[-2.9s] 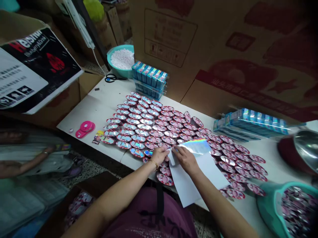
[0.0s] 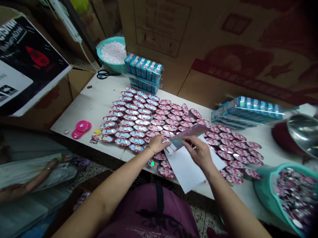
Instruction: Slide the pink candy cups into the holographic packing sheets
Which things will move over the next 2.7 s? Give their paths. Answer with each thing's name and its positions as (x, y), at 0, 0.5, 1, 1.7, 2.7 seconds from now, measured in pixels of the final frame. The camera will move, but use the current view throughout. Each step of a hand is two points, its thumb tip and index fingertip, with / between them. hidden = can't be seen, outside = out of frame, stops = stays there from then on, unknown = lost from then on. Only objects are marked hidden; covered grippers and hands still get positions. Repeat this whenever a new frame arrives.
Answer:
holographic sticker strip: hidden hidden (170, 147) (149, 149) (151, 140)
left hand: (168, 144)/(167, 140) (175, 144)/(173, 141) (163, 141)/(165, 142) (144, 147)/(144, 149) (145, 139)/(144, 139)

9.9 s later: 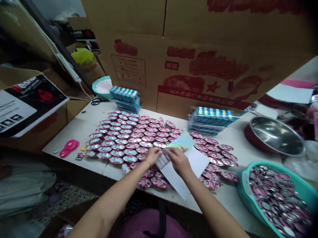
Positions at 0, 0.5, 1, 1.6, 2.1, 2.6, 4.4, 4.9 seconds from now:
holographic sticker strip: hidden hidden (137, 162) (128, 157) (131, 146) stops
left hand: (162, 152)/(162, 152) (161, 153)/(163, 154) (130, 156)/(137, 160) (124, 155)/(124, 153) (127, 145)/(127, 142) (126, 144)/(127, 141) (160, 153)/(160, 154) (162, 156)/(163, 156)
right hand: (171, 157)/(166, 152) (167, 158)/(166, 158) (142, 158)/(144, 162) (133, 156)/(134, 158) (137, 144)/(137, 147) (137, 145)/(137, 146) (173, 148)/(171, 146) unknown

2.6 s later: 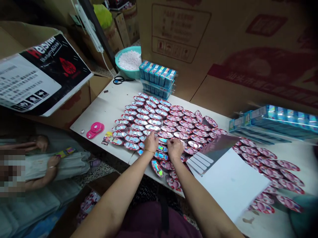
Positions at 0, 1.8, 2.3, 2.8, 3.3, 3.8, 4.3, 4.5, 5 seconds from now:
holographic sticker sheet with white backing: (226, 176) (223, 177) (217, 167) (224, 171) (235, 177) stops
holographic sticker strip: hidden hidden hidden hidden (167, 149) (165, 134) stops
left hand: (157, 138)/(157, 133) (199, 156)/(199, 157) (200, 160)/(200, 159) (195, 156)/(197, 160) (161, 145)/(162, 145) (160, 132)/(161, 132) (161, 132)/(162, 130) stops
right hand: (169, 141)/(169, 142) (225, 158)/(219, 153) unknown

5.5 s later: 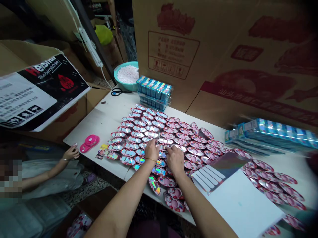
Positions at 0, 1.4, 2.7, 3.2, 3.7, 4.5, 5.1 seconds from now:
holographic sticker sheet with white backing: (236, 194) (236, 194) (248, 200) (248, 198) (242, 199) stops
holographic sticker strip: hidden hidden hidden (213, 185) (172, 189) (166, 182) (167, 181)
left hand: (158, 145)/(157, 142) (160, 154)/(161, 147) (214, 174)/(215, 174) (187, 167)/(193, 170) (168, 186)/(166, 186) (162, 181)/(162, 184) (161, 181)/(162, 184)
right hand: (170, 151)/(168, 147) (171, 155)/(166, 148) (228, 173)/(220, 168) (224, 190)/(219, 192) (180, 196)/(180, 198) (175, 185)/(174, 187) (175, 183)/(175, 189)

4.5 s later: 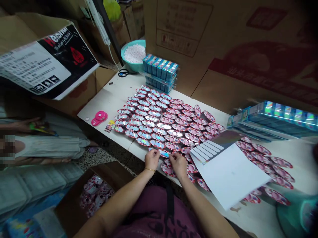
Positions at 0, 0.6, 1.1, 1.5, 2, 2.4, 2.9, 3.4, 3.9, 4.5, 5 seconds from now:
holographic sticker strip: hidden hidden hidden hidden hidden hidden (210, 165) (171, 175) (171, 170) (170, 170) (178, 173)
left hand: (160, 151)/(160, 154) (159, 151)/(160, 154) (160, 152)/(158, 153) (160, 149)/(159, 145) (210, 148)/(206, 146) (209, 147)/(207, 147) (192, 150)/(194, 153) (166, 168)/(165, 170) (166, 166)/(165, 168) (165, 167)/(163, 165) (213, 144)/(206, 144)
right hand: (171, 155)/(170, 157) (171, 154)/(170, 158) (170, 154)/(173, 154) (174, 153)/(174, 152) (219, 141)/(211, 137) (226, 150)/(220, 147) (217, 169)/(213, 172) (178, 176)/(178, 180) (176, 173)/(175, 175) (176, 172)/(179, 170) (220, 151)/(217, 145)

